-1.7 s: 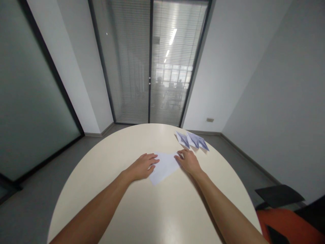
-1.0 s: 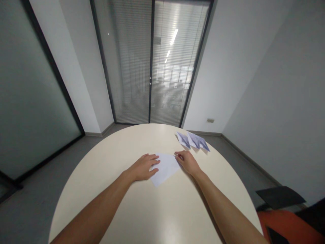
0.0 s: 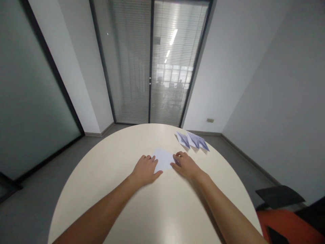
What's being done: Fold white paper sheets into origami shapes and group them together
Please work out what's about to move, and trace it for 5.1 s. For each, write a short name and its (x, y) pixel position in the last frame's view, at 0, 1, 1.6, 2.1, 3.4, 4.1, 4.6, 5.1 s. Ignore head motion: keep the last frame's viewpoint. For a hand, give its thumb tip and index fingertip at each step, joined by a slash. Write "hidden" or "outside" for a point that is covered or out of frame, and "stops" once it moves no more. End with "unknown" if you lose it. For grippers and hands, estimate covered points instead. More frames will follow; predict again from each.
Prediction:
left hand: (162, 171)/(158, 165) (159, 167)/(157, 159) (158, 168)/(157, 160) (157, 165)/(157, 159) (156, 165)/(158, 160) (156, 164)/(155, 160) (150, 158)/(153, 156) (149, 158)/(151, 154)
right hand: (172, 164)/(174, 163) (166, 169)/(168, 155) (167, 170)/(169, 158) (166, 168)/(167, 156) (169, 167)/(166, 156) (172, 162)/(167, 158) (175, 160)/(169, 156) (174, 158)/(172, 151)

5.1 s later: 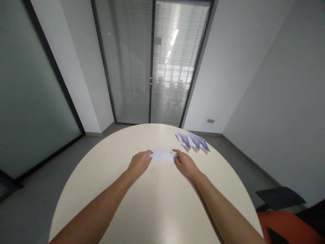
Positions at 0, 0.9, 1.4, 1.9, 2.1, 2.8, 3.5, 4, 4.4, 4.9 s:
white folded paper sheet: (162, 155) (161, 155) (160, 157) (162, 164) (162, 164) (162, 163) (165, 162) (164, 157) (164, 156) (163, 153)
left hand: (150, 157)/(152, 154) (155, 161)/(157, 161) (159, 163)/(157, 159) (161, 167)/(159, 161) (160, 167)/(160, 161) (163, 172)/(162, 163) (159, 167)/(166, 165) (156, 159)/(160, 157) (154, 158)/(156, 158) (151, 155)/(153, 151)
right hand: (175, 157)/(172, 151) (166, 166)/(161, 160) (171, 165)/(167, 164) (173, 162)/(167, 158) (173, 163)/(167, 160) (172, 164)/(167, 158) (169, 173)/(165, 159) (172, 161)/(169, 160) (173, 156)/(172, 160) (175, 156)/(174, 150)

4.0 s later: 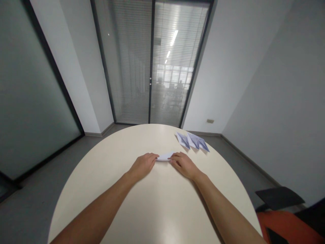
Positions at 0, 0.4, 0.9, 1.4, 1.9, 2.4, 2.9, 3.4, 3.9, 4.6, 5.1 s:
left hand: (155, 160)/(159, 158) (153, 159)/(156, 159) (151, 155)/(152, 152) (147, 158)/(149, 151) (147, 158)/(148, 153) (147, 158)/(148, 161) (150, 161)/(149, 162) (150, 158)/(152, 158) (148, 154)/(151, 152) (156, 160)/(155, 154) (150, 157)/(152, 149)
right hand: (171, 161)/(168, 161) (173, 157)/(172, 160) (174, 157)/(173, 151) (176, 158)/(174, 149) (176, 158)/(174, 155) (175, 158)/(175, 161) (174, 161)/(174, 163) (173, 156)/(174, 160) (173, 154)/(172, 152) (170, 156)/(165, 153) (160, 166)/(156, 163)

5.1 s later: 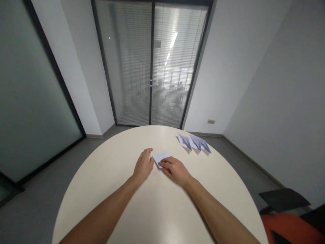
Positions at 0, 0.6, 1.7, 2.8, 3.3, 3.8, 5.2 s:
white folded paper sheet: (162, 161) (165, 167) (163, 165) (164, 165) (164, 167) (164, 168) (166, 173)
left hand: (151, 159)/(153, 151) (161, 172)/(164, 166) (161, 169)/(164, 165) (160, 172)/(163, 169) (161, 167)/(162, 168) (158, 162)/(160, 162) (159, 169)/(161, 167)
right hand: (162, 168)/(158, 166) (168, 168)/(165, 159) (166, 167)/(163, 163) (166, 174)/(163, 164) (170, 168)/(166, 167) (171, 162)/(169, 163) (171, 164)/(171, 163)

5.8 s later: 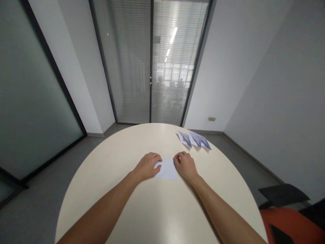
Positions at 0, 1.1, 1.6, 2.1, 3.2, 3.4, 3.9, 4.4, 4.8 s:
white folded paper sheet: (166, 169) (166, 170) (165, 155) (168, 154) (166, 166) stops
left hand: (159, 166)/(162, 162) (160, 164)/(162, 158) (156, 152)/(157, 152) (156, 152)/(157, 151) (160, 167)/(162, 166) (161, 168)/(165, 165) (160, 169)/(165, 166) (160, 169)/(168, 167) (161, 169)/(168, 167)
right hand: (175, 158)/(176, 160) (170, 157)/(171, 153) (170, 156)/(174, 148) (172, 157)/(170, 153) (173, 163)/(166, 157) (170, 167)/(165, 157) (175, 164)/(168, 156) (175, 165)/(168, 165) (177, 166)/(169, 165)

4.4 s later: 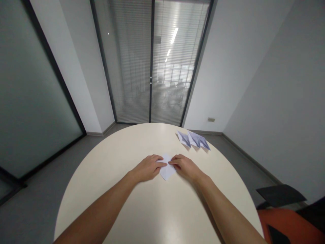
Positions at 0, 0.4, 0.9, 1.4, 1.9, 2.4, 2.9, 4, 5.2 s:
white folded paper sheet: (167, 167) (167, 167) (167, 168) (166, 167) (165, 160) stops
left hand: (160, 168)/(167, 166) (161, 168)/(168, 166) (161, 168)/(168, 166) (160, 168)/(165, 164) (160, 166)/(162, 162) (158, 159)/(161, 157) (158, 160)/(163, 154) (162, 164)/(165, 164) (160, 164)/(162, 162)
right hand: (175, 164)/(168, 165) (177, 165)/(169, 164) (172, 163)/(165, 158) (173, 170)/(168, 166) (172, 165)/(169, 163) (175, 160)/(173, 162) (174, 162)/(168, 152) (168, 168)/(164, 157) (174, 162)/(170, 160)

